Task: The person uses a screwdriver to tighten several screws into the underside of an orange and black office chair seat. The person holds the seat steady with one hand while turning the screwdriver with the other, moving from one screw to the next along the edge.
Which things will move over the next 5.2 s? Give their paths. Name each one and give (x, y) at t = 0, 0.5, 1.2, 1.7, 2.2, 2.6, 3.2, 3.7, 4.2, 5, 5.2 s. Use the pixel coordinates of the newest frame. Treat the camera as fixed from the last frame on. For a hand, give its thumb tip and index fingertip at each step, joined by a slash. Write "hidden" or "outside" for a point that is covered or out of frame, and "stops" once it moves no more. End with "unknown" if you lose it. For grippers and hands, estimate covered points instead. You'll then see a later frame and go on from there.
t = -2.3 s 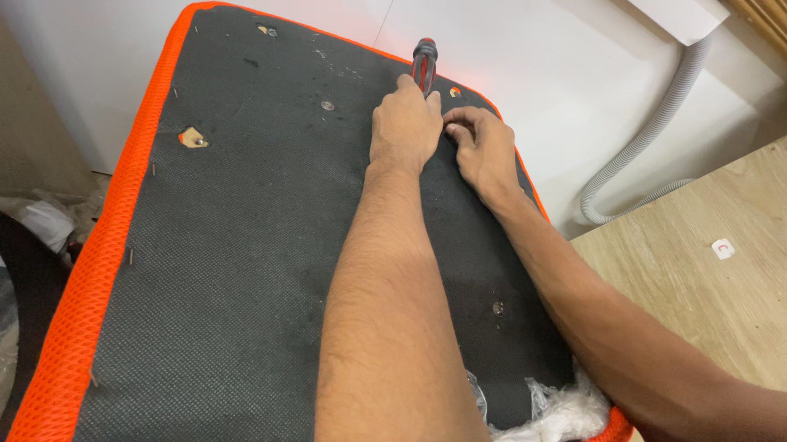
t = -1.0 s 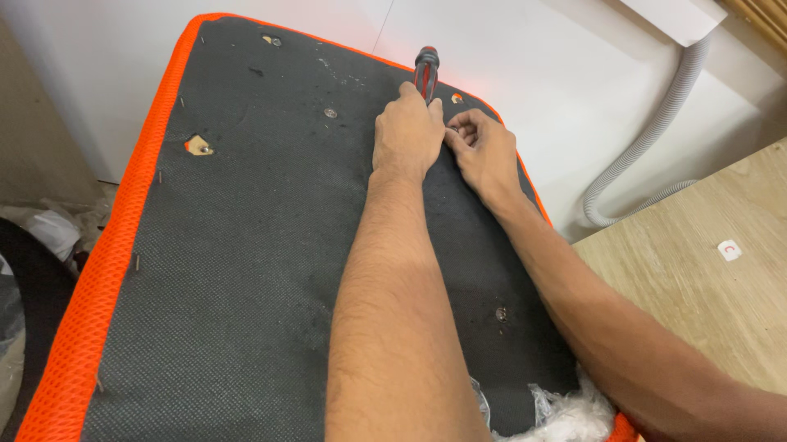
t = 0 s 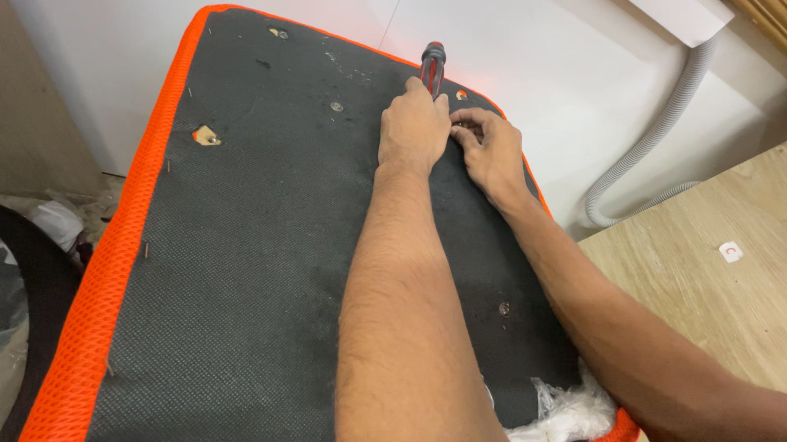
right hand: (456, 128)/(454, 120) (461, 129)/(450, 120) (450, 129)/(459, 127) (458, 132)/(452, 117) (451, 129)/(464, 137) (454, 128)/(458, 121) (460, 135)/(464, 109) (448, 127)/(462, 97) (460, 134)/(486, 70) (447, 128)/(470, 112) (452, 128)/(469, 145)

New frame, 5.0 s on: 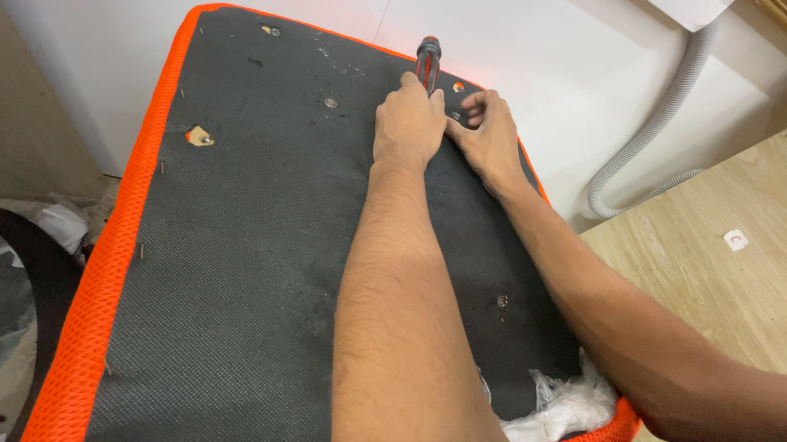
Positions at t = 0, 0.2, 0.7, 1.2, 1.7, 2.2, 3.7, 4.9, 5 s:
red and black screwdriver: (427, 72) (429, 72) (429, 71) (430, 75) (427, 71) (382, 58) (478, 45) (529, 123) (529, 122)
orange and black chair seat: (309, 231) (309, 231) (309, 231) (309, 231) (309, 231) (340, 221) (340, 214) (346, 207) (346, 207)
small black screw: (455, 117) (457, 116) (458, 117) (460, 120) (470, 115) (532, 156) hidden (543, 176) (545, 177)
left hand: (437, 92)/(417, 96) (439, 90)/(417, 95) (438, 91)/(417, 94) (441, 94)/(418, 98) (436, 91)/(417, 96) (397, 75)/(367, 87) (484, 63)/(460, 58) (541, 137)/(517, 139) (540, 137)/(518, 142)
right hand: (440, 121)/(463, 105) (446, 121)/(463, 137) (448, 119)/(465, 131) (453, 124)/(456, 119) (477, 113)/(473, 107) (531, 152)/(532, 153) (554, 165)/(548, 163) (545, 179)/(554, 175) (552, 175)/(555, 168)

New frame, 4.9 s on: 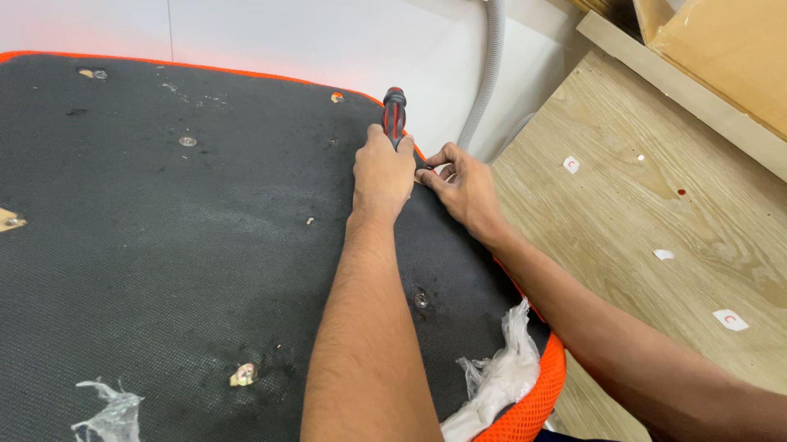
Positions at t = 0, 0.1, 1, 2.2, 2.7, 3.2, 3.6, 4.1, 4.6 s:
red and black screwdriver: (393, 123) (393, 122) (395, 122) (392, 123) (391, 123) (390, 122) (386, 113) stops
left hand: (407, 135)/(387, 139) (406, 136)/(389, 142) (407, 137)/(390, 144) (404, 139)/(386, 143) (404, 139)/(386, 143) (401, 138)/(386, 144) (399, 123)/(393, 138) (390, 116)/(390, 131) (393, 117)/(392, 134)
right hand: (424, 174)/(431, 168) (428, 169)/(430, 162) (419, 169)/(434, 176) (419, 172)/(426, 168) (422, 172)/(419, 163) (421, 167)/(425, 167) (428, 166)/(424, 154) (429, 166)/(428, 168) (428, 171)/(422, 163)

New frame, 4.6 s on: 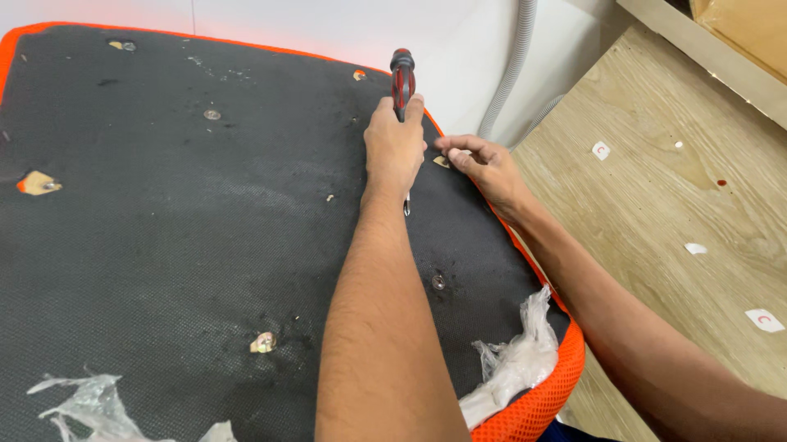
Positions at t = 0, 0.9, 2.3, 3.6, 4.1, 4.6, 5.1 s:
red and black screwdriver: (403, 91) (365, 89) (525, 66) (503, 51) (486, 48) (477, 45) (478, 47)
small black screw: hidden (448, 158) (455, 146) (458, 132) (450, 131) (441, 129) (436, 126)
left hand: (417, 94)/(415, 113) (382, 88)/(386, 98) (443, 148)/(446, 144) (464, 143)/(462, 137) (454, 138)/(455, 139) (449, 136)/(446, 142) (441, 136)/(443, 139)
right hand: (450, 152)/(443, 145) (445, 141)/(441, 139) (479, 111)/(475, 109) (470, 108)/(466, 104) (459, 105)/(450, 105) (454, 103)/(448, 103) (453, 97)/(445, 96)

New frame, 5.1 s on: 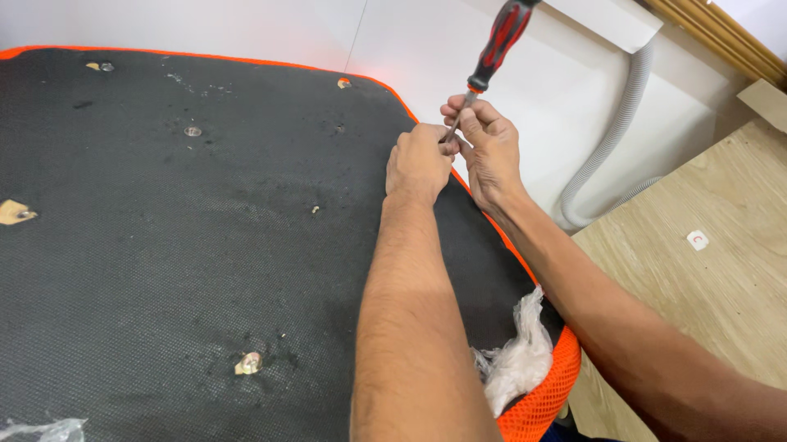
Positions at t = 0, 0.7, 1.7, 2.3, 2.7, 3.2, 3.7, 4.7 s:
red and black screwdriver: (488, 63) (499, 71) (492, 63) (506, 67) (513, 72) (504, 71) (488, 68) (503, 76)
right hand: (462, 110)/(454, 110) (462, 118)/(457, 121) (464, 113)/(457, 113) (473, 117)/(465, 116) (475, 115)/(473, 118) (471, 117)/(466, 117) (469, 120)/(460, 119) (473, 118)/(467, 118)

